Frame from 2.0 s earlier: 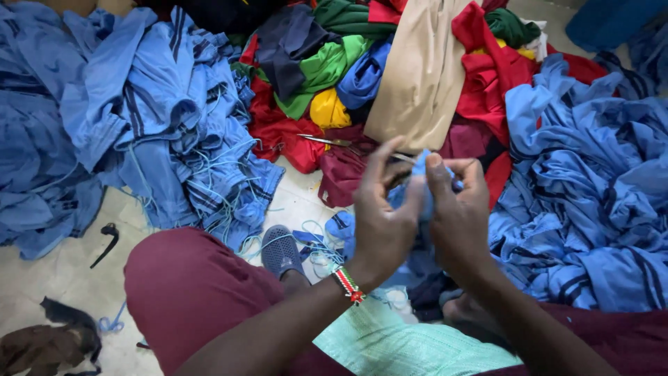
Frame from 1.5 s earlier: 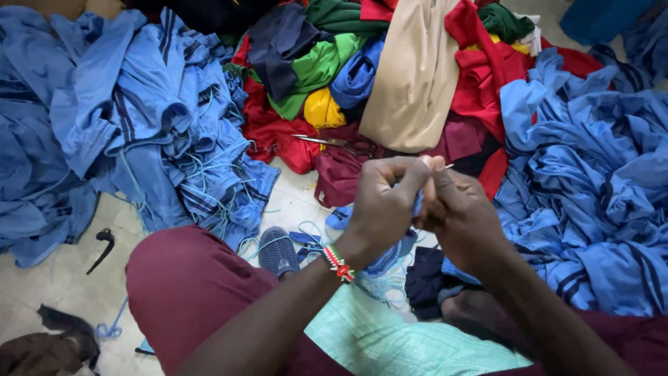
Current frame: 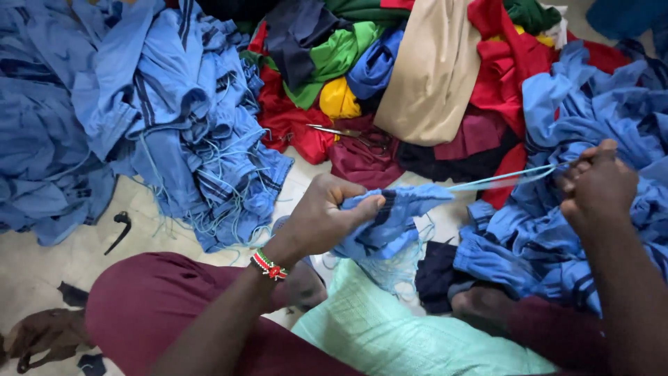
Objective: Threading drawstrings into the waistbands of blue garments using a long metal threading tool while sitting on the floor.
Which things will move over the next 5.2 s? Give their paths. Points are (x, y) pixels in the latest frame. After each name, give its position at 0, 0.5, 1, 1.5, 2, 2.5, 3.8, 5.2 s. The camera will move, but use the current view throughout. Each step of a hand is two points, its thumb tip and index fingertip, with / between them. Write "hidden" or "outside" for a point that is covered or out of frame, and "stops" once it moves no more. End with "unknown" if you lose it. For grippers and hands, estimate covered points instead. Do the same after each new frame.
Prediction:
blue shorts with navy stripes: (384, 221) (338, 190) (403, 226) (418, 219) (379, 232) (391, 255) (382, 197) (367, 190)
metal scissors: (350, 135) (350, 135) (350, 135) (350, 135) (350, 135) (350, 135) (368, 152) (354, 147)
long metal threading tool: (579, 167) (547, 166) (500, 165) hidden hidden hidden (358, 260) hidden
light blue drawstring: (501, 180) (353, 142) hidden hidden hidden (351, 219) (358, 194) (357, 169)
left hand: (375, 203)/(352, 226) (362, 201)/(361, 202) (370, 205)/(375, 195) (402, 218)/(392, 182) (319, 155)/(324, 161) (323, 163)/(323, 174) (353, 247)/(359, 247) (407, 285)/(412, 284)
right hand: (610, 139)/(594, 154) (477, 173)/(472, 172) (459, 193)/(494, 193) (449, 191)/(460, 197) (424, 277)/(426, 256) (435, 347)/(439, 325) (389, 175)/(394, 157) (374, 161)/(376, 149)

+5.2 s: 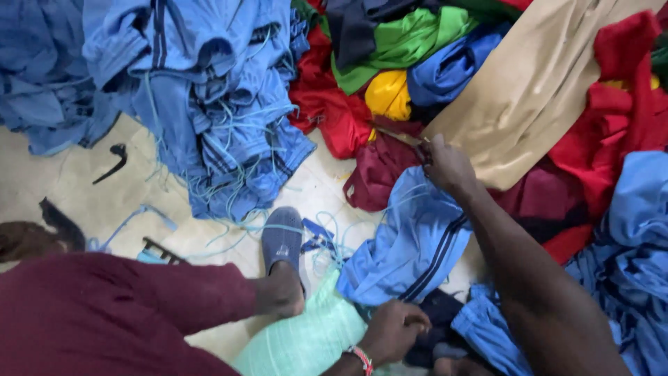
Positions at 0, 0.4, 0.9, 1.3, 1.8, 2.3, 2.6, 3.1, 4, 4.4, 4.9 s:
blue shorts with navy stripes: (409, 242) (409, 242) (444, 247) (435, 274) (487, 100) outside (203, 45) stops
metal scissors: (413, 143) (436, 167) stops
long metal threading tool: hidden (426, 259) hidden hidden hidden hidden (664, 322) outside outside outside outside
light blue drawstring: (407, 198) (407, 198) (441, 176) hidden hidden hidden hidden (271, 136) stops
long light blue cord: hidden hidden (450, 370) outside (424, 363) outside outside outside hidden hidden hidden
left hand: (419, 327)/(426, 327) (427, 259)/(426, 255) (440, 205)/(448, 178) (447, 244)/(442, 236) outside (225, 97)/(207, 75) (380, 253)/(369, 228) outside/(563, 369) outside/(599, 354) outside/(634, 371) outside
right hand: (431, 167)/(439, 154) (424, 277)/(430, 259) (472, 366)/outside outside outside (488, 322)/(487, 332) (588, 308)/(599, 336) (552, 329)/(550, 313) outside outside outside

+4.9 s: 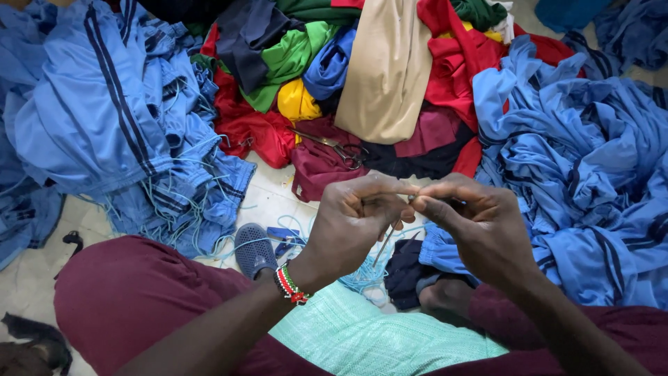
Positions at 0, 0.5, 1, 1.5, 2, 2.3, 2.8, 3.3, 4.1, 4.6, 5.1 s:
blue shorts with navy stripes: hidden hidden hidden hidden (657, 225) (634, 242) (626, 107) (365, 135) (333, 236) (314, 259) (326, 247)
long metal threading tool: (388, 235) (418, 218) (425, 209) (446, 206) hidden hidden hidden (527, 51) (416, 128) (405, 169) (384, 188)
long light blue cord: (371, 261) (384, 259) (444, 201) (417, 244) (396, 263) (365, 243) (395, 260) (369, 258) (426, 178) (422, 199) (418, 221)
left hand: (406, 205)/(414, 183) (426, 204)/(421, 173) (440, 202)/(449, 195) (435, 212)/(445, 204) (500, 194)/(499, 192) (631, 267)/(645, 256) (580, 45)/(574, 41) (340, 109)/(340, 113) (348, 224)/(361, 137) (350, 211)/(368, 180) (349, 216)/(372, 180)
right hand: (422, 207)/(415, 200) (432, 203)/(429, 198) (548, 171)/(551, 153) (472, 204)/(471, 196) (459, 232)/(463, 227) (424, 277)/(417, 253) (431, 244)/(424, 232) (457, 130)/(484, 132) (402, 188)/(409, 174) (427, 170)/(422, 196) (419, 198)/(411, 191)

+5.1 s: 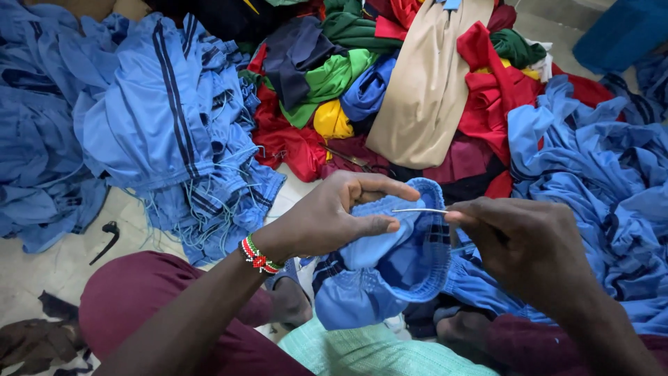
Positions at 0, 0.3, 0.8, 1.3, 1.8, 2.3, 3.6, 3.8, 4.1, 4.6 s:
blue shorts with navy stripes: (384, 259) (383, 260) (402, 268) (401, 245) (412, 235) (407, 246) (416, 233) (421, 239) (419, 225) (411, 218)
long metal threading tool: (426, 211) (424, 214) (448, 217) (449, 202) hidden hidden hidden hidden hidden hidden
long light blue cord: (457, 245) (453, 240) (425, 259) (397, 276) (371, 293) (364, 291) (373, 288) (372, 283) (369, 282) (369, 278)
left hand: (391, 233)/(416, 202) (390, 236)/(418, 206) (407, 234)/(439, 211) (392, 202)/(395, 197) (401, 196)/(402, 192) (378, 210)/(399, 192) (399, 202)/(401, 194) (409, 204)/(416, 185) (378, 201)/(398, 189) (363, 205)/(393, 183)
right hand: (459, 223)/(452, 216) (463, 226)/(450, 217) (424, 225)/(430, 202) (418, 214)/(429, 176) (432, 193)/(442, 184) (422, 204)/(427, 193) (440, 189)/(452, 195) (420, 205)/(426, 190) (470, 188)/(475, 200) (450, 180)/(453, 184)

